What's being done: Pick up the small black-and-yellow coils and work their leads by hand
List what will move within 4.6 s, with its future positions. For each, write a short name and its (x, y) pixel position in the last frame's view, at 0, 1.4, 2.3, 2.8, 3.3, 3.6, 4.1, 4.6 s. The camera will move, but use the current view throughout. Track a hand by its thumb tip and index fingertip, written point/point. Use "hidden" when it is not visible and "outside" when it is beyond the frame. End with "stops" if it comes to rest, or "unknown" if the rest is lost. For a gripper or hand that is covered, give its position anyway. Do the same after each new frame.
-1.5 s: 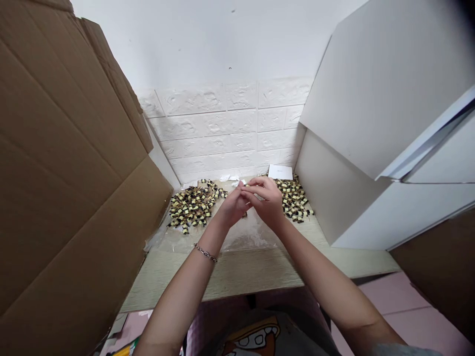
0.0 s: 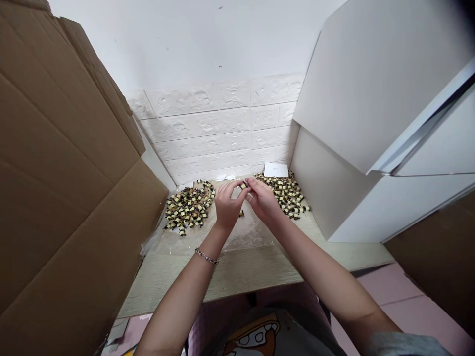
right hand: (250, 179)/(247, 180) (250, 179)/(246, 184) (252, 179)/(250, 183) (251, 180)/(250, 183) (253, 178)/(252, 182) (255, 177)/(253, 180) (255, 176)/(254, 180) (261, 173)/(255, 176)

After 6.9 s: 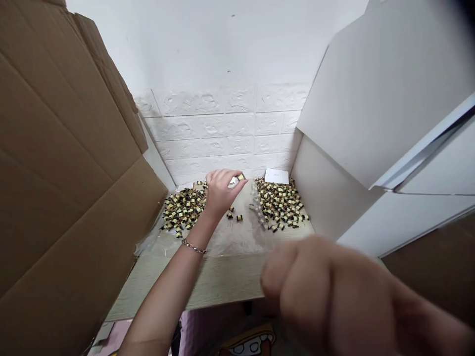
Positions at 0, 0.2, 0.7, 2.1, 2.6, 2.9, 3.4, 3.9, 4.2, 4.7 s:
small black-and-yellow coil: (241, 177) (244, 163) (236, 160) (242, 167) stops
left hand: (247, 181)/(243, 176) (250, 167)/(247, 161) (244, 164)/(237, 160) (249, 171)/(245, 165) (249, 170)/(245, 165) stops

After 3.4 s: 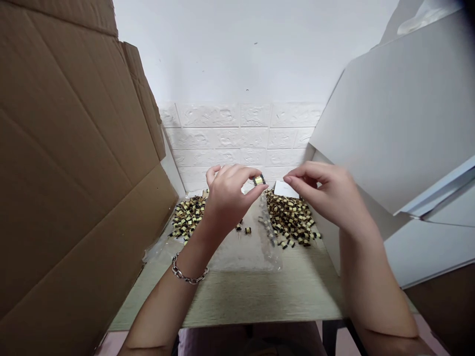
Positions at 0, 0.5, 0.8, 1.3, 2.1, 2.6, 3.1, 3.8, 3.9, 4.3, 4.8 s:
right hand: (290, 180)/(287, 185) (287, 179)/(283, 182) (289, 181)/(287, 187) (282, 183)/(279, 175) (270, 178)/(267, 174) (270, 177)/(268, 172) (270, 176)/(268, 173) (272, 174)/(267, 174) (272, 174)/(268, 175) (274, 172)/(271, 178) (275, 172)/(276, 181)

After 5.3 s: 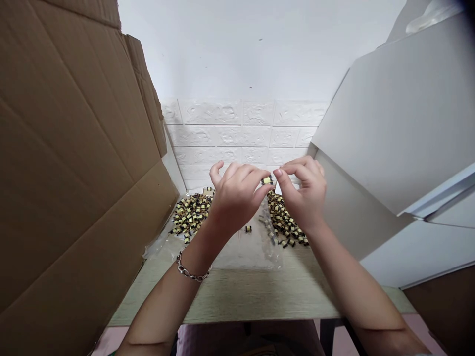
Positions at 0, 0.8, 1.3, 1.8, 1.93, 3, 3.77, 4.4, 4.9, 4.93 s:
small black-and-yellow coil: (267, 180) (259, 182) (257, 180) (269, 178) (271, 181) (271, 181) (268, 185) (260, 173) (265, 176) (266, 176)
left hand: (272, 185)/(268, 178) (264, 184)/(259, 183) (258, 183)/(256, 182) (273, 183)/(273, 179) (274, 184)/(275, 180) (273, 186)/(276, 183) (270, 192)/(271, 188) (265, 178)/(261, 172) (261, 182)/(265, 176) (261, 183)/(265, 176)
right hand: (276, 171)/(277, 177) (266, 179)/(265, 183) (258, 188)/(255, 189) (306, 163)/(295, 157) (286, 173)/(283, 166) (278, 186)/(273, 181) (275, 187)/(272, 188) (284, 174)/(279, 183) (279, 175)/(269, 192) (279, 175)/(269, 193)

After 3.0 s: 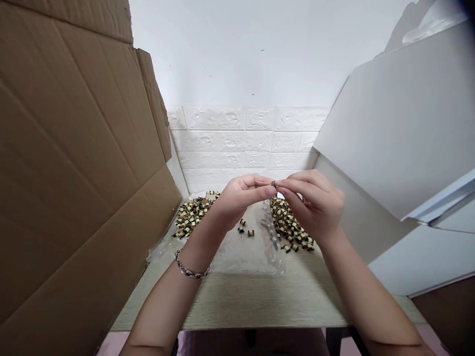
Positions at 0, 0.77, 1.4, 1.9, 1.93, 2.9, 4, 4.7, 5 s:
small black-and-yellow coil: (274, 185) (271, 189) (263, 177) (268, 180) (269, 180) (269, 180) (273, 186) (272, 192) (273, 195)
left hand: (276, 190)/(279, 187) (273, 197)/(274, 192) (268, 182)/(264, 176) (264, 187)/(268, 180) (264, 187)/(268, 180) (270, 184)/(270, 177) (276, 192)/(276, 184) (271, 188)/(273, 200) (273, 191)/(276, 204)
right hand: (281, 190)/(276, 186) (278, 191)/(275, 192) (287, 179)/(282, 187) (282, 179)/(273, 196) (281, 180)/(272, 197) (278, 191)/(280, 198) (281, 190)/(286, 207) (283, 186)/(286, 199) (286, 185)/(286, 195)

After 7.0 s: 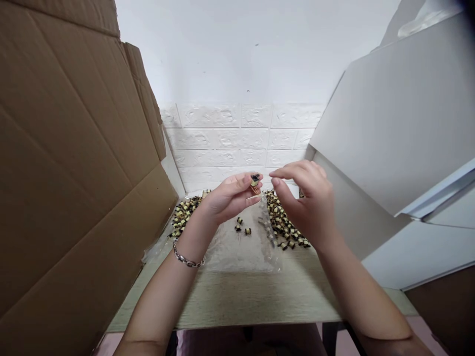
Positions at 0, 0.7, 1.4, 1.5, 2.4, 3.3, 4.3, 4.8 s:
small black-and-yellow coil: (255, 181) (262, 184) (263, 181) (258, 179) (250, 175) (255, 165) (261, 169) (262, 171)
left hand: (251, 176)/(259, 178) (262, 183)/(270, 186) (265, 186)/(265, 182) (264, 185)/(261, 176) (257, 181)/(255, 172) (261, 170)/(258, 165) (267, 173)/(261, 169) (268, 175)/(262, 169)
right hand: (275, 180)/(272, 183) (269, 183)/(267, 186) (275, 181)/(270, 182) (282, 176)/(271, 179) (259, 185)/(256, 193) (276, 159)/(269, 168) (272, 166)/(268, 166) (274, 165)/(271, 170)

